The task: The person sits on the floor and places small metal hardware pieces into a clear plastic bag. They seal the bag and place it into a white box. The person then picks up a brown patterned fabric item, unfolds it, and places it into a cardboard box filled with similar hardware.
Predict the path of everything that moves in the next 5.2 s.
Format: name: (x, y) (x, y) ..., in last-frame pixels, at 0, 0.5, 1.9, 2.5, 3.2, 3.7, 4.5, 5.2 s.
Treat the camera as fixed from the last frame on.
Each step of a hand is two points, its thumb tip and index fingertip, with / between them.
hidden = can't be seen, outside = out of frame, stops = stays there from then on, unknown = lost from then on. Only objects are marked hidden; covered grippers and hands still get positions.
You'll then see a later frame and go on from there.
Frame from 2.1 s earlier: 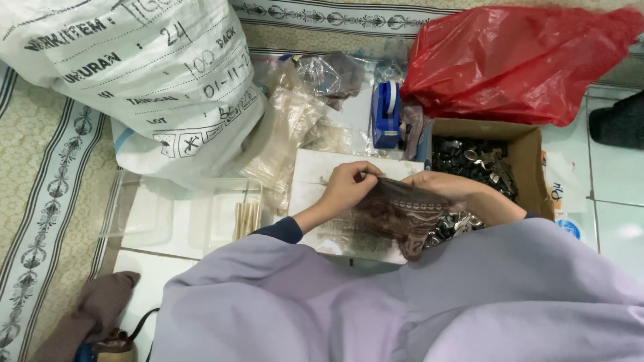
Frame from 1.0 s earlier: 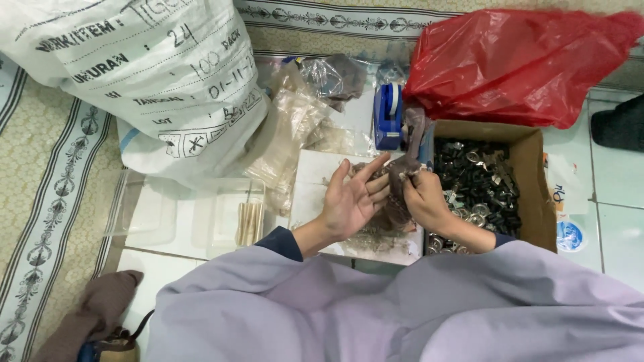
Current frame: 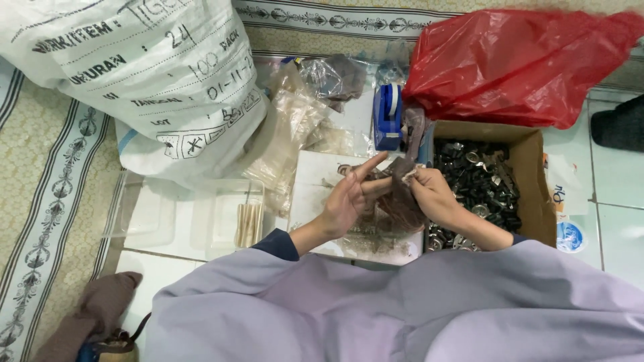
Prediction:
brown patterned cloth: (399, 197) (411, 171) (393, 189) (379, 179) (362, 190) (370, 190) (398, 183) (395, 195)
left hand: (351, 174)/(383, 154) (354, 163)/(402, 163) (342, 160)/(387, 174) (383, 178)/(400, 204) (380, 210)/(366, 221) (380, 193)/(382, 201) (328, 133)/(366, 129) (355, 147)/(367, 125)
right hand: (405, 176)/(399, 193) (409, 171)/(403, 176) (396, 165)/(396, 184) (373, 176)/(369, 180) (371, 209)/(381, 216) (383, 172)/(394, 197) (401, 161)/(390, 160) (392, 156)/(380, 165)

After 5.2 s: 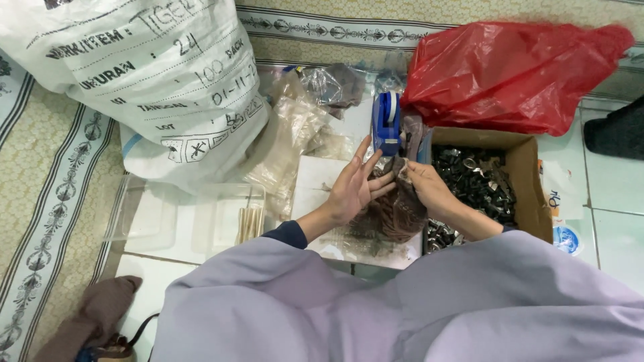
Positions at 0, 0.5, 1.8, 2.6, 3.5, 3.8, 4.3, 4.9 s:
brown patterned cloth: (396, 203) (406, 194) (392, 206) (404, 201) (399, 207) (404, 202) (402, 205) (374, 203)
left hand: (358, 156)/(368, 135) (349, 153)/(360, 133) (351, 151)/(358, 127) (360, 160)/(370, 134) (349, 154)/(385, 150) (348, 150)/(384, 151) (346, 151)/(382, 151) (354, 211)/(349, 175)
right hand: (393, 165)/(382, 173) (406, 165)/(396, 171) (392, 177)/(390, 185) (405, 167)/(403, 184) (405, 167)/(394, 175) (401, 163)/(390, 175) (391, 184)/(389, 162) (387, 213)/(381, 194)

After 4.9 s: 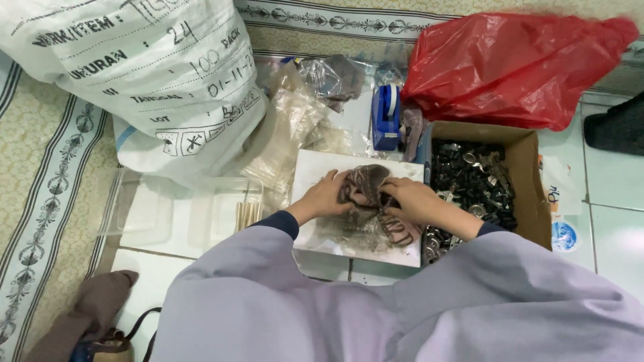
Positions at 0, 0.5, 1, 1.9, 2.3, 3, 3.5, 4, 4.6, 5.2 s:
brown patterned cloth: (372, 199) (373, 196) (356, 113) (345, 129) stops
left hand: (353, 207)/(348, 171) (364, 186)/(360, 179) (343, 116)/(343, 108) (380, 140)/(378, 122) (457, 194)/(464, 175) (447, 232)/(444, 212) (447, 227)/(449, 211) (451, 232)/(445, 203) (440, 224)/(437, 208) (471, 212)/(466, 206)
right hand: (386, 210)/(381, 191) (385, 199)/(378, 187) (366, 123)/(365, 106) (408, 140)/(403, 134) (465, 207)/(466, 190) (462, 242)/(469, 218) (469, 237)/(475, 207) (464, 239)/(461, 217) (467, 232)/(468, 226) (473, 211)/(471, 209)

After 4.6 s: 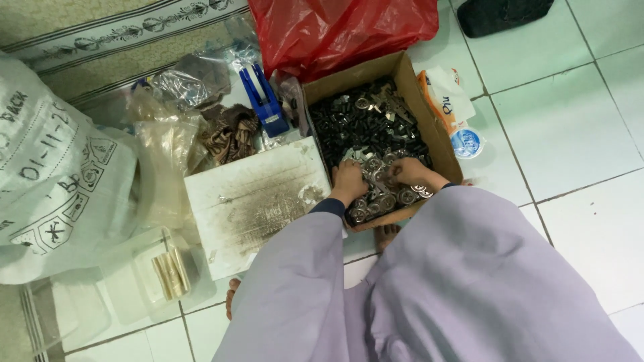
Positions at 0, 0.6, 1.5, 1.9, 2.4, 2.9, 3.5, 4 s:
round silver metal piece: hidden (376, 162) (312, 160) (281, 176) stops
left hand: (365, 184)/(357, 168) (376, 166)/(374, 160) (306, 159)/(305, 158) (277, 179)/(275, 175) (283, 198)/(280, 179) (295, 189)/(290, 166) (378, 183)/(370, 155) (374, 186)/(371, 172)
right hand: (390, 181)/(389, 175) (380, 163)/(381, 160) (320, 165)/(316, 148) (290, 202)/(280, 188) (292, 195)/(283, 180) (304, 195)/(292, 177) (387, 180)/(383, 153) (377, 187)/(375, 175)

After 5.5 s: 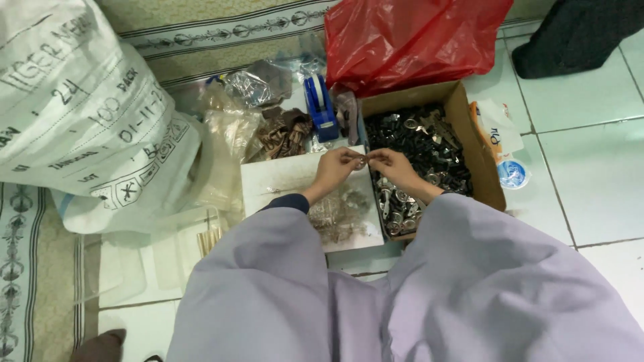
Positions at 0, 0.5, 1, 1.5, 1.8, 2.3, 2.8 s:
round silver metal piece: (360, 161) (308, 181) (308, 176) stops
left hand: (361, 161)/(360, 155) (305, 189)/(308, 183) (319, 202)/(310, 176) (322, 208)/(314, 179) (323, 211)/(314, 182) (341, 201)/(334, 174) (415, 212)/(422, 190)
right hand: (370, 160)/(368, 154) (331, 197)/(320, 179) (327, 204)/(321, 181) (323, 204)/(321, 181) (322, 205)/(320, 182) (365, 188)/(361, 168) (429, 220)/(422, 193)

